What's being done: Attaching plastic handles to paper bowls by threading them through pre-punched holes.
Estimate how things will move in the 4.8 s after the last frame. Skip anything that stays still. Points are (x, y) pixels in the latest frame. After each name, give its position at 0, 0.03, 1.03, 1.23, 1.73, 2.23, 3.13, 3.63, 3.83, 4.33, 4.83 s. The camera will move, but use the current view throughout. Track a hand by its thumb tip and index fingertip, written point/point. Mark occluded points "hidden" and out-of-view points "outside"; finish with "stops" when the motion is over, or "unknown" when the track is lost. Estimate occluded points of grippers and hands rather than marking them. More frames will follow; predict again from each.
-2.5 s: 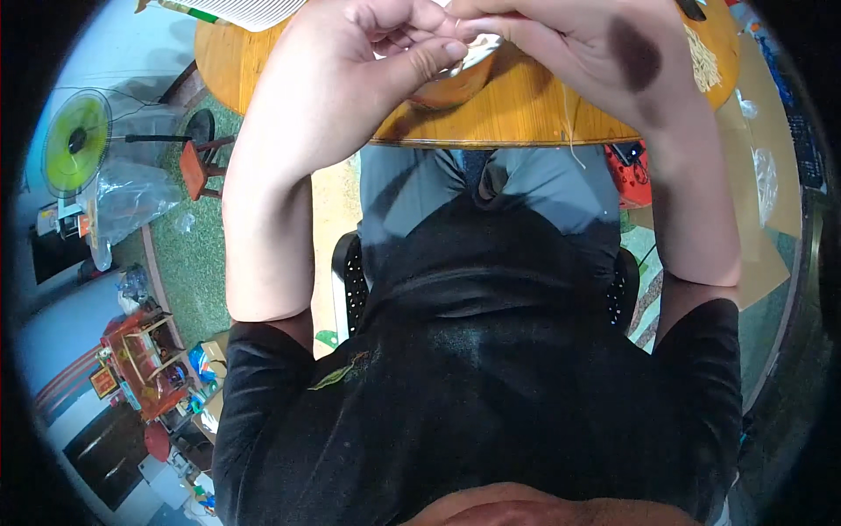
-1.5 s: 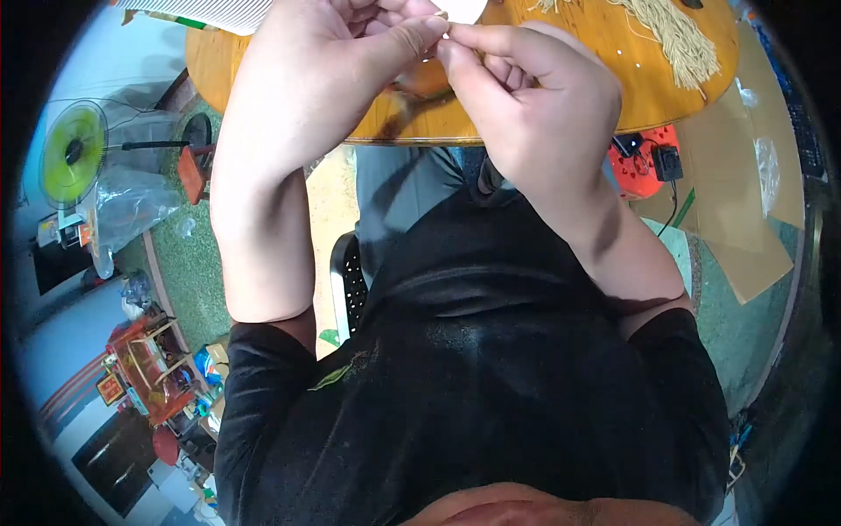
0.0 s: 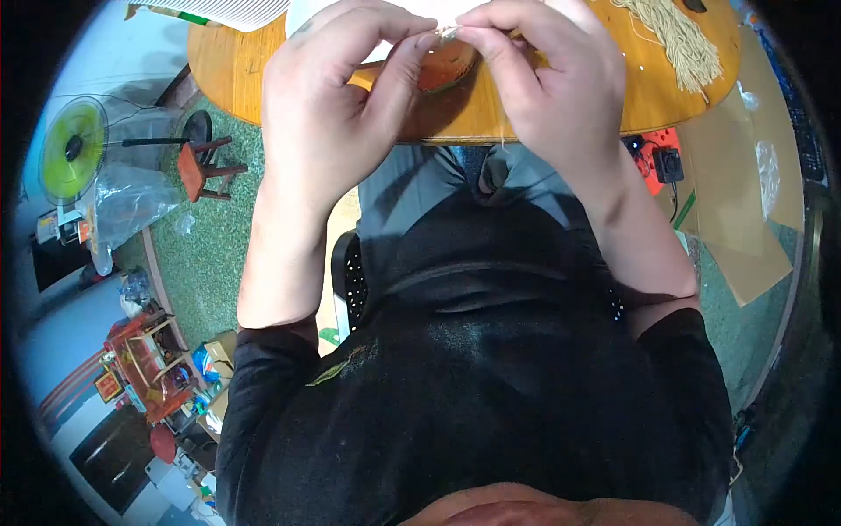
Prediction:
orange paper bowl with white interior: (427, 59) (427, 59) (407, 48) (427, 62) (426, 45) (419, 47) (417, 84) (418, 65) (433, 69) (461, 93) (443, 64)
beige string handle: (447, 32) (447, 31) (487, 75) (479, 57) (430, 48) (425, 44) (446, 55) (498, 38) (502, 40) (522, 41) (520, 46)
left hand: (428, 42)/(431, 30) (425, 42)/(430, 31) (427, 52)/(419, 18) (453, 26)/(441, 16) (448, 15)/(447, 9) (428, 0)/outside (465, 11)/outside (489, 75)/(473, 54) (488, 66)/(478, 54) (487, 51)/(488, 50) (493, 49)/(490, 47)
right hand: (484, 26)/(493, 24) (486, 24)/(492, 23) (465, 8)/outside outside (444, 81)/(442, 74) (460, 81)/(450, 77) (465, 60)/(455, 65) (531, 71)/(512, 72) (510, 37)/(496, 44) (543, 38)/(520, 41) (515, 63)/(517, 52)

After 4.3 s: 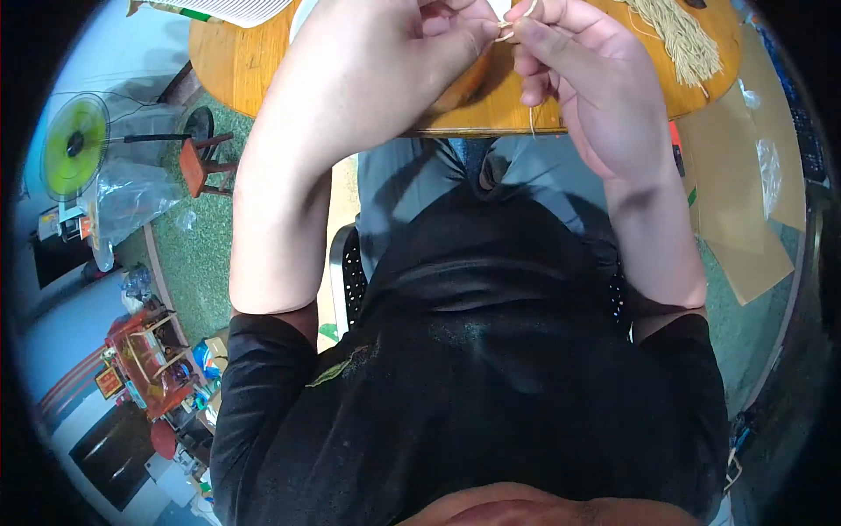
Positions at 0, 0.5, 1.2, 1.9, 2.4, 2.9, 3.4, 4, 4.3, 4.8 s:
orange paper bowl with white interior: (453, 79) (435, 50) (430, 46) (434, 50) (446, 42) (397, 9) (397, 9) (397, 9) (397, 9) (343, 12)
beige string handle: (513, 26) (511, 31) (520, 47) (511, 33) (508, 55) (509, 57) (483, 116) (447, 97) outside outside
left hand: (477, 36)/(479, 35) (483, 34)/(480, 32) (491, 32)/(491, 31) (487, 32)/(486, 41) (465, 40)/(457, 43) (464, 58)/(476, 13) (441, 89)/(455, 67) (249, 75)/(234, 61) (405, 103)/(391, 56) (321, 68)/(334, 58)
right hand: (533, 22)/(511, 27) (506, 48)/(509, 38) (507, 42)/(527, 34) (504, 40)/(516, 31) (527, 70)/(519, 50) (524, 69)/(527, 53) (496, 159)/(488, 166) (623, 182)/(612, 177) unknown

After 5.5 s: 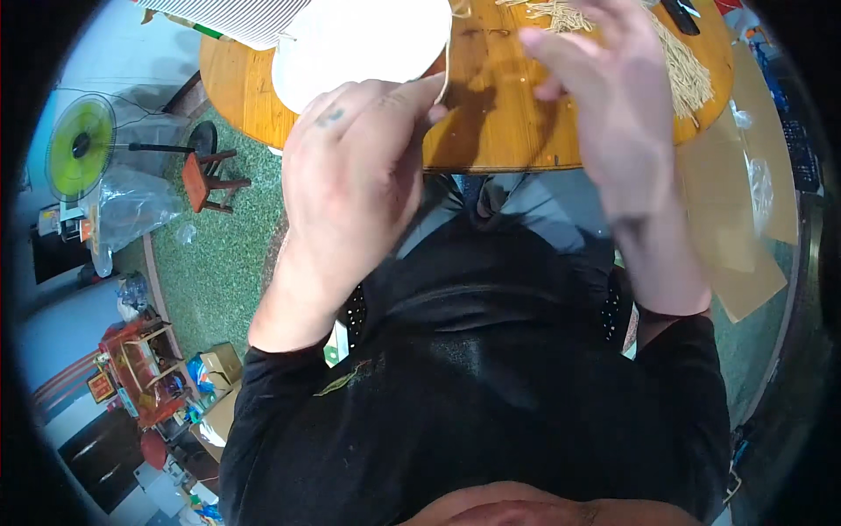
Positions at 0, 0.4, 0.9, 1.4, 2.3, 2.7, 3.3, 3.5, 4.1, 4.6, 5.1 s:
orange paper bowl with white interior: (365, 53) (365, 53) (372, 38) (386, 46) (413, 76) (418, 84) stops
beige string handle: (447, 66) (455, 84) (481, 11) (492, 84) (481, 82) (484, 86) (485, 92) (487, 97) (489, 87) (489, 89) (473, 76)
left hand: (424, 116)/(435, 87) (429, 163)/(423, 147) (442, 91)/(409, 67) (429, 96)/(431, 68) (424, 67)/(435, 54) (446, 65)/(455, 66) (455, 85)/(472, 50) (467, 64)/(479, 31) (418, 51)/(426, 34) (440, 70)/(446, 52) (444, 78)/(443, 78)
right hand: (529, 17)/outside (447, 167)/(437, 133) outside (480, 96)/(490, 95) (462, 82)/(464, 80) (465, 85)/(469, 80) (492, 102)/(490, 96) (487, 108)/(485, 98) (474, 91)/(476, 84) (471, 90)/(491, 82) (463, 81)/(471, 71)

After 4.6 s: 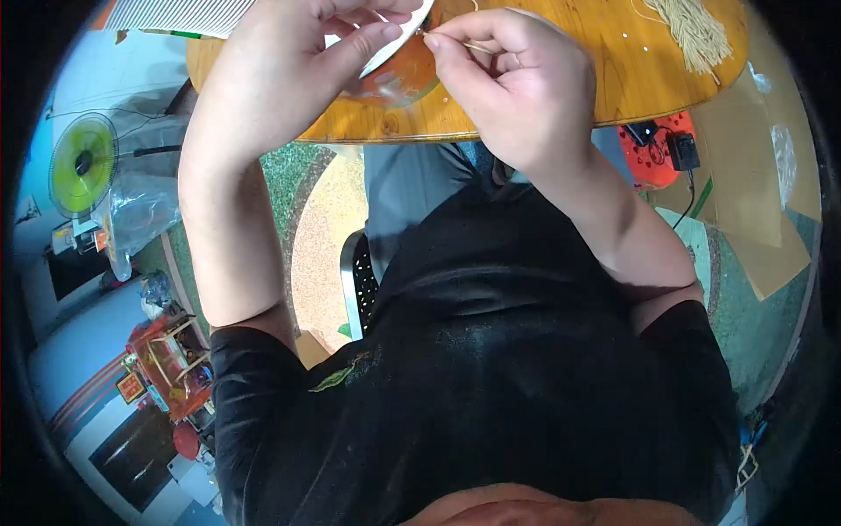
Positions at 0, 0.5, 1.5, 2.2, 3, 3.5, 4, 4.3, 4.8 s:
orange paper bowl with white interior: (388, 55) (384, 51) (381, 61) (359, 54) (407, 71) (388, 54) (399, 61) (391, 53) (382, 56)
beige string handle: (463, 42) (443, 31) (409, 7) (411, 11) (437, 14) (428, 0) (431, 7) (436, 11) (436, 19)
left hand: (400, 29)/(407, 9) (408, 38)/(408, 38) outside/(392, 7) (424, 53)/outside (417, 24)/(415, 6) outside/(408, 8) (424, 13)/(425, 22) outside outside
right hand: (441, 47)/(463, 33) (432, 38)/(440, 26) outside outside (449, 14)/outside (468, 17)/(485, 7) (444, 2)/(431, 23) (462, 14)/(447, 21) (481, 18)/(450, 24)

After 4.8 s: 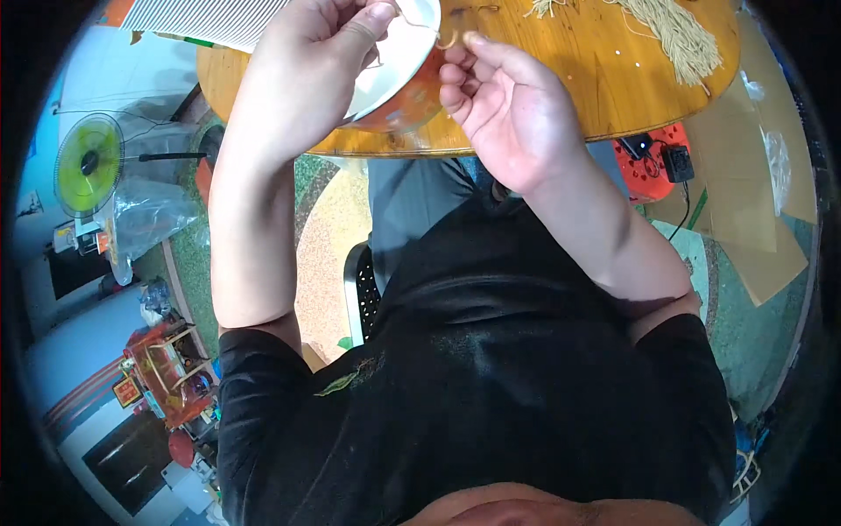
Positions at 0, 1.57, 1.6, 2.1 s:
beige string handle: (444, 39) (495, 124) (496, 125) (449, 29)
left hand: (398, 0)/(400, 16) (413, 18)/(411, 27) (419, 20)/(416, 25) (413, 34)/(411, 44)
right hand: (485, 38)/(456, 44) (451, 30)/(438, 41) (451, 30)/(438, 41) (488, 25)/(470, 28)

